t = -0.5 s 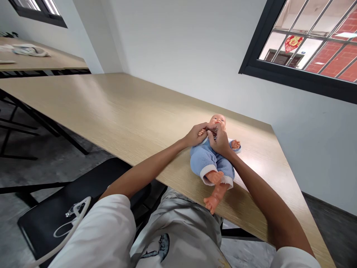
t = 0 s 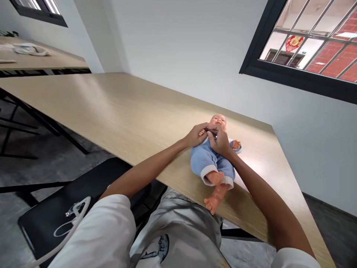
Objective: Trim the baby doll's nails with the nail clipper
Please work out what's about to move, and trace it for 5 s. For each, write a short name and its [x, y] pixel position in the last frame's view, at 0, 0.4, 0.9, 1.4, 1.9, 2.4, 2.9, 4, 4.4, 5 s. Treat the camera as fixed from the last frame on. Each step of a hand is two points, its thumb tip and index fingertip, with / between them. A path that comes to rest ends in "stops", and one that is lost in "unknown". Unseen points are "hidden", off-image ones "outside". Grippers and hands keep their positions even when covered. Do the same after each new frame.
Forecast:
left hand: [212, 133]/[211, 132] [211, 133]/[207, 134] [212, 133]/[208, 133] [212, 133]/[207, 134] [212, 133]/[207, 134] [212, 133]/[210, 133] [209, 133]/[211, 130] [209, 134]/[209, 130] [209, 135]/[206, 134] [207, 136]/[205, 135]
right hand: [207, 133]/[209, 130] [207, 134]/[208, 130] [207, 133]/[208, 131] [207, 133]/[208, 130] [207, 134]/[208, 131] [207, 134]/[208, 130] [206, 133]/[210, 126] [204, 136]/[208, 129] [203, 138]/[207, 128] [205, 137]/[202, 134]

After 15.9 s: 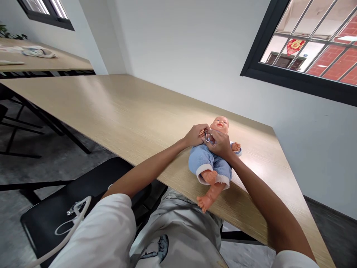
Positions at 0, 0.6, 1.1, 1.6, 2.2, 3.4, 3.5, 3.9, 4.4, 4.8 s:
metal nail clipper: [208, 136] [209, 136] [208, 136] [210, 136] [208, 136] [209, 135] [209, 137] [210, 131] [245, 125] [243, 141]
left hand: [206, 137]/[208, 135] [206, 137]/[208, 134] [204, 137]/[207, 133] [204, 136]/[207, 132] [204, 137]/[207, 133] [204, 137]/[207, 134] [203, 137]/[207, 134] [206, 138]/[207, 136] [215, 141]/[217, 143] [235, 150]/[234, 148]
right hand: [205, 138]/[207, 138] [204, 138]/[209, 140] [204, 137]/[207, 139] [205, 136]/[209, 140] [203, 138]/[206, 140] [205, 136]/[208, 139] [205, 136]/[208, 139] [202, 134]/[210, 135] [243, 124]/[247, 125] [242, 140]/[244, 139]

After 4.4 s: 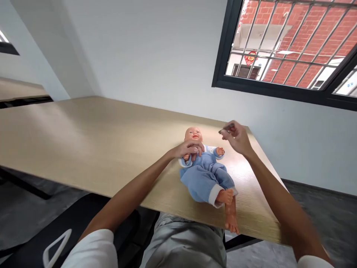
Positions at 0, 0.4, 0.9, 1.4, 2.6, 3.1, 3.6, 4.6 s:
baby doll in blue outfit: [204, 168] [204, 168] [206, 184] stops
metal nail clipper: [223, 132] [225, 145] [229, 162] [229, 165] [231, 164] [226, 168] [227, 170] [228, 171]
left hand: [199, 151]/[203, 152] [220, 156]/[220, 154] [223, 174]/[224, 174] [224, 173]/[224, 173] [225, 169]/[227, 171] stops
right hand: [221, 131]/[225, 131] [224, 145]/[225, 144] [230, 164]/[229, 158] [226, 170]/[226, 163] [225, 170]/[228, 163] [222, 173]/[223, 171] [222, 173]/[223, 171] [223, 171]/[225, 168]

